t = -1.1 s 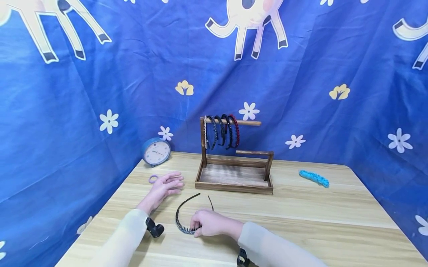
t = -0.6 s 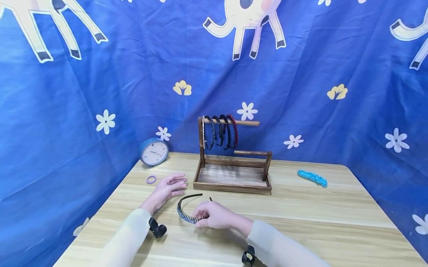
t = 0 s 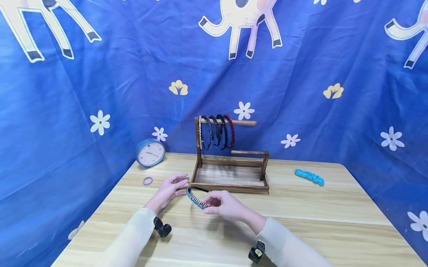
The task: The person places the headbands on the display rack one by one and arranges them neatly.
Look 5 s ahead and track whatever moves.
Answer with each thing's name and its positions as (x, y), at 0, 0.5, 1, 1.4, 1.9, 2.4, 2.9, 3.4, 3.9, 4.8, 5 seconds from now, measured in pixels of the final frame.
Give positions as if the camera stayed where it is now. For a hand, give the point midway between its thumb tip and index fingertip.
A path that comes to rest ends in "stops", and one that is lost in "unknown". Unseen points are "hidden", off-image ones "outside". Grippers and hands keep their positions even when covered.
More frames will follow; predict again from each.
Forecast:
black headband with blue beads: (197, 200) (212, 188) (228, 178) (243, 169) (262, 158) (276, 147) (276, 131) (266, 130) (260, 130) (241, 132) (240, 132)
right hand: (191, 210) (205, 198) (220, 186) (236, 175) (256, 164) (270, 147) (268, 127) (257, 123) (250, 123) (230, 125) (229, 127)

